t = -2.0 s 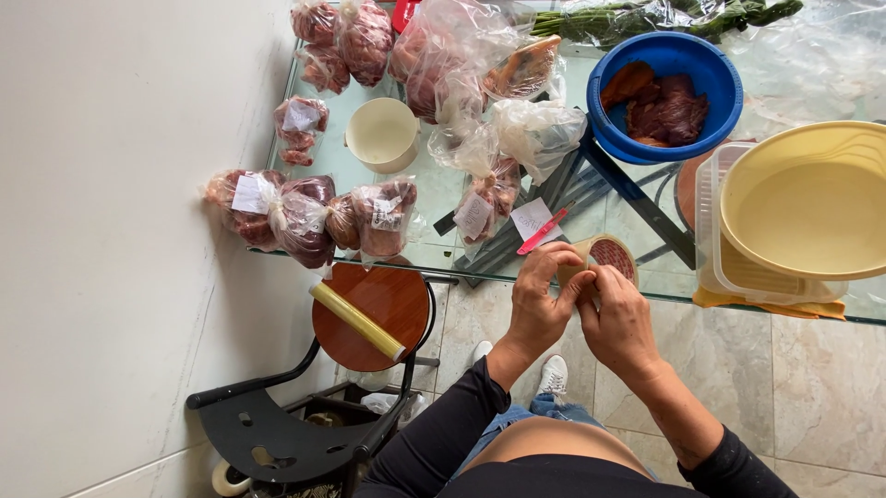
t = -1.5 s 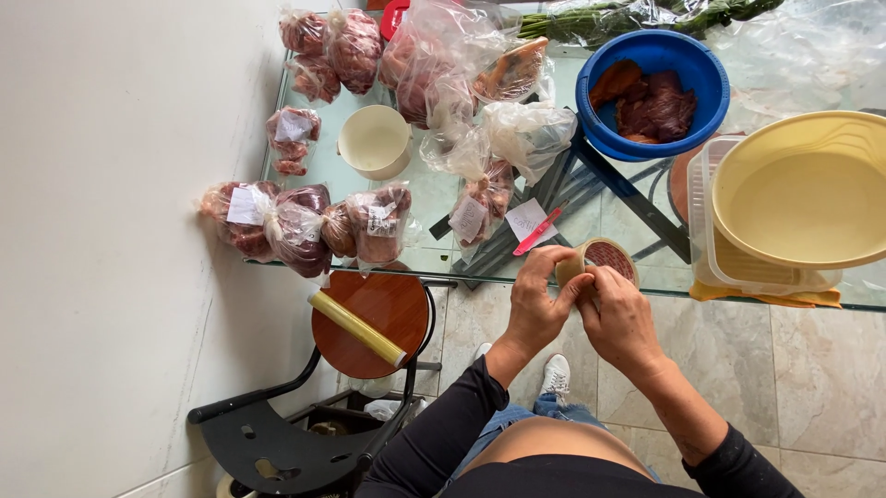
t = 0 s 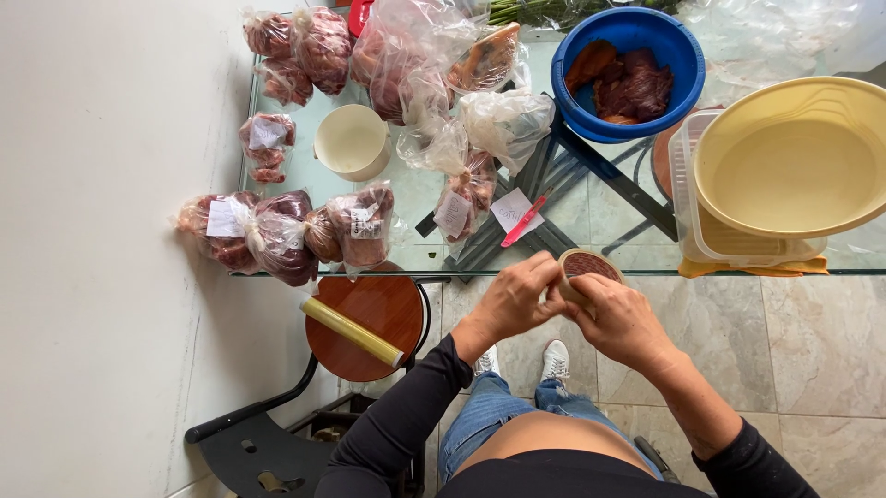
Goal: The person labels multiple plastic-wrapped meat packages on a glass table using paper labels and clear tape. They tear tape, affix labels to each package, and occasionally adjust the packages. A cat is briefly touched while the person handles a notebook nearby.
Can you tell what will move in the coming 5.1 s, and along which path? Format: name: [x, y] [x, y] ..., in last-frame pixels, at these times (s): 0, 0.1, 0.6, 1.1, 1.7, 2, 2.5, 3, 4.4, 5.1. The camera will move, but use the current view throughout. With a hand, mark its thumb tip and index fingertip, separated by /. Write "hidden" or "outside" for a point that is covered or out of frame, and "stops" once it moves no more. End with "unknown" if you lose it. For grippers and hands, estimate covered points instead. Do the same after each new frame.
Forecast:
roll of clear packing tape: [587, 274] [591, 272] [582, 281] [575, 293] [574, 310] [586, 357] [588, 361] [598, 360] [583, 361] [611, 355]
small red knife: [525, 221] [525, 221] [525, 221] [525, 221] [525, 221] [529, 220] [535, 217] [540, 215] [578, 315] [529, 306]
left hand: [552, 286]/[553, 286] [554, 299]/[556, 301] [571, 282]/[564, 261] [557, 273]/[560, 271] [568, 264]/[569, 264] [582, 198]/[576, 196] [587, 199]/[577, 184] [537, 233]/[519, 221] [557, 314]/[594, 308] [519, 312]/[532, 301]
right hand: [567, 307]/[570, 289] [571, 299]/[577, 282] [570, 302]/[574, 285] [564, 311]/[568, 285] [557, 345]/[560, 322] [574, 355]/[582, 358] [585, 332]/[582, 349] [582, 334]/[596, 322] [596, 320]/[592, 326] [624, 321]/[622, 325]

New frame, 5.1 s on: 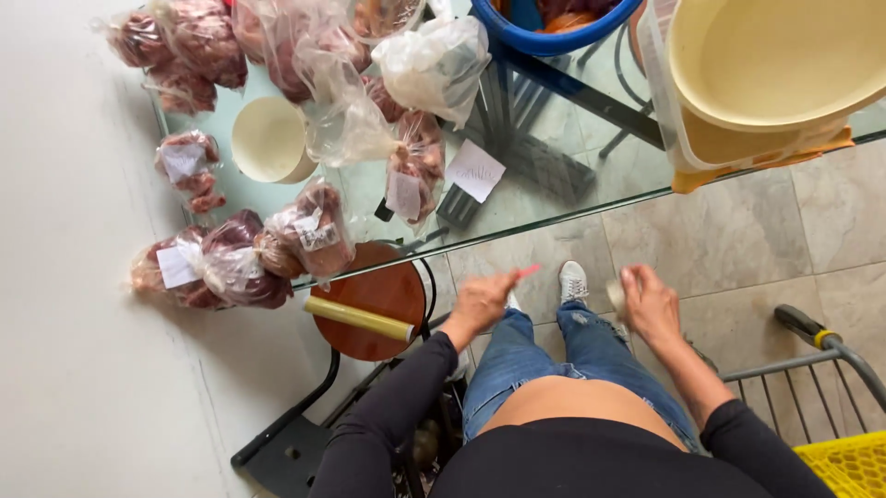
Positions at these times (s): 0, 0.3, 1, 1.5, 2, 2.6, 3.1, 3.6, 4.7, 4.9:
roll of clear packing tape: [622, 297] [650, 150] [642, 123] stops
small red knife: [523, 273] [491, 199] [470, 203] stops
strip of clear tape: hidden hidden [621, 232] [572, 244] [340, 299] [174, 312] [173, 304] hidden hidden hidden
left hand: [511, 286]/[522, 271] [499, 229]/[496, 211] [606, 230]/[600, 238] [565, 279]/[560, 287] [343, 342]/[339, 344] [192, 353]/[200, 358] [191, 339]/[199, 344] [195, 351]/[179, 366] [236, 268]/[236, 260] [360, 248]/[364, 251]
right hand: [625, 271]/[625, 273] [606, 162]/[603, 125] [630, 182]/[639, 174] [529, 171]/[528, 164] [331, 244]/[304, 206] [153, 266]/[121, 238] [158, 267]/[128, 247] [166, 261]/[144, 264] [384, 222]/[399, 226] [544, 180]/[550, 156]

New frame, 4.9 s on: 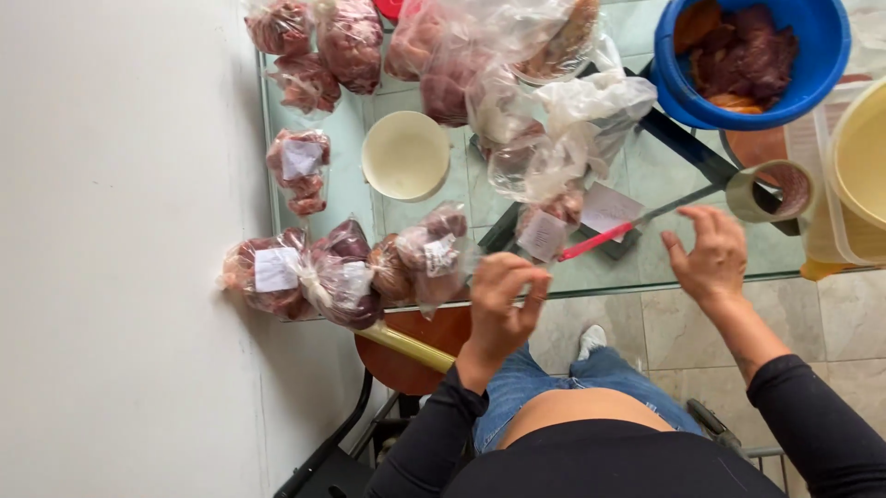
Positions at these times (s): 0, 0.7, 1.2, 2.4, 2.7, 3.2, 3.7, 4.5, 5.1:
roll of clear packing tape: [770, 192] [685, 253] [673, 283] [647, 364] [638, 359] [633, 376] [638, 383] [699, 396] [747, 191]
small red knife: [597, 241] [597, 241] [597, 241] [597, 241] [604, 247] [618, 260] [656, 350] [526, 348] [566, 240]
left hand: [545, 277]/[543, 279] [740, 305]/[731, 250] [715, 309]/[718, 308] [650, 220]/[639, 197] [590, 218]/[579, 210] [613, 273]/[604, 266] [633, 356]/[667, 350] [507, 358]/[539, 340] [608, 319]/[600, 303]
right hand: [668, 233]/[681, 212] [704, 293]/[712, 285] [687, 331]/[693, 313] [651, 340]/[638, 346] [651, 335]/[678, 324] [641, 350]/[636, 349] [654, 356]/[646, 358] [719, 369]/[709, 375] [710, 214]/[716, 173]

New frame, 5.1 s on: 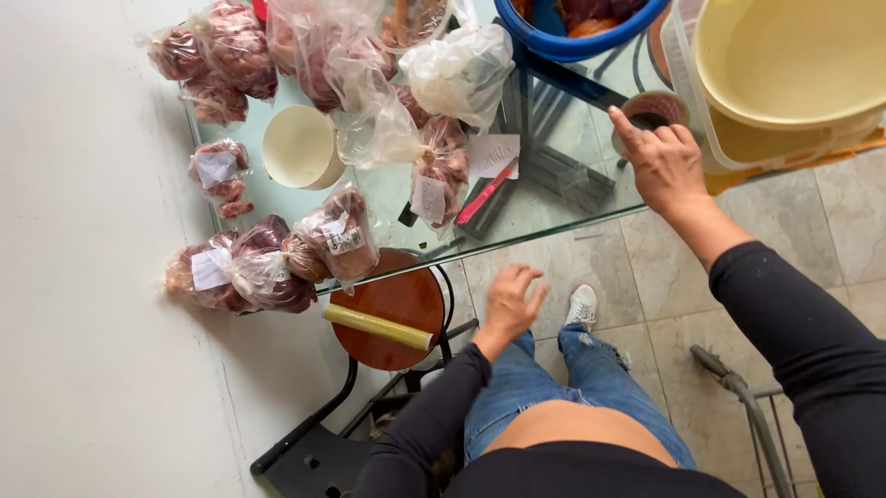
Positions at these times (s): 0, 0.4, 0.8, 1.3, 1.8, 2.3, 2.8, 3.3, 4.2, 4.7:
roll of clear packing tape: [653, 122] [634, 160] stops
white handwritten paper label: [493, 155] [493, 155] [493, 155] [493, 155] [474, 174] [416, 160] [210, 137] [209, 146] [504, 211] [553, 236]
small plastic bag of meat: [215, 100] [215, 100] [215, 100] [215, 100] [215, 100] [215, 100] [215, 100] [220, 145] [533, 225] [560, 212]
strip of clear tape: hidden [609, 257] [601, 235] [566, 279] [461, 351] [368, 349] [274, 346] [319, 348] [423, 351] [475, 360]
left hand: [546, 281]/[538, 267] [597, 247]/[589, 247] [609, 244]/[602, 244] [562, 265]/[554, 261] [463, 355]/[461, 348] [338, 348]/[341, 342] [268, 364]/[267, 369] [287, 379]/[288, 374] [414, 354]/[414, 353] [465, 361]/[463, 353]
right hand: [626, 154]/[610, 111] [632, 211]/[642, 209] [598, 204]/[604, 220] [563, 182]/[567, 179] [484, 171]/[491, 131] [457, 132]/[452, 126] [222, 121]/[224, 112] [224, 129]/[218, 129] [562, 215]/[539, 224] [566, 213]/[579, 217]

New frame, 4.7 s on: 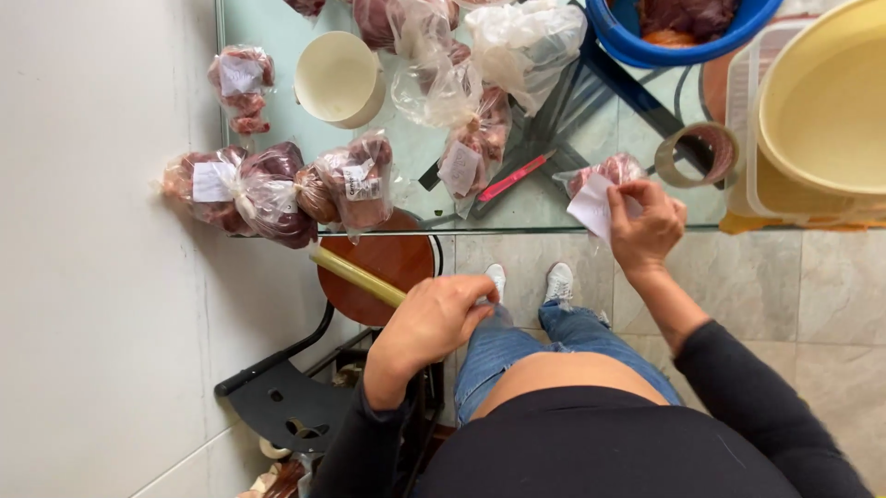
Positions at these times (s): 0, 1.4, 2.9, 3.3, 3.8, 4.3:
white handwritten paper label: [595, 206] [620, 202] [608, 200] [593, 197] [595, 173] [594, 176]
small plastic bag of meat: [606, 184] [624, 194] [615, 193] [606, 197] [595, 164] [596, 163]
strip of clear tape: [501, 313] [592, 246] hidden hidden hidden hidden
left hand: [490, 312]/[489, 304] [544, 238]/[570, 220] [597, 176]/[597, 145] [614, 192]/[605, 163] [606, 155]/[580, 124] [568, 167]/[565, 140]
right hand: [611, 187]/[623, 193] [595, 280]/[602, 266] [621, 236]/[647, 221] [612, 204]/[615, 201] [623, 172]/[626, 163] [666, 169]/[690, 163]

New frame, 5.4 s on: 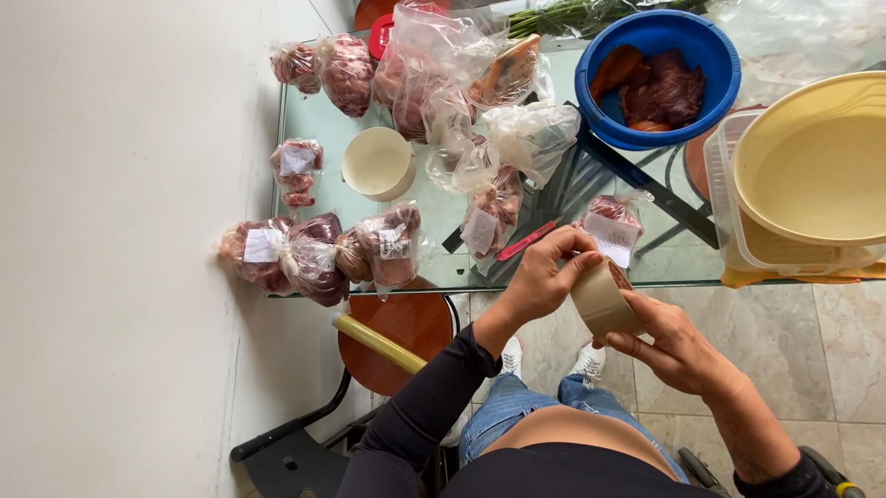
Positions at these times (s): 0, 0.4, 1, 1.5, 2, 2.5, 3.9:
roll of clear packing tape: [605, 297] [598, 308] [590, 298] [598, 385] [587, 401] [601, 410] [625, 427]
small red knife: [527, 241] [527, 241] [527, 241] [545, 224] [543, 228] [566, 261] [589, 380]
left hand: [598, 254]/[595, 260] [580, 264]/[582, 268] [565, 248]/[561, 251] [554, 259]/[544, 253] [537, 232]/[535, 235] [565, 273]/[557, 267] [570, 389]/[603, 376]
right hand: [608, 337]/[599, 320] [601, 344]/[588, 311] [579, 323]/[586, 295] [583, 373]/[598, 383] [576, 382]/[577, 371] [583, 389]/[591, 383] [620, 389]/[613, 394]

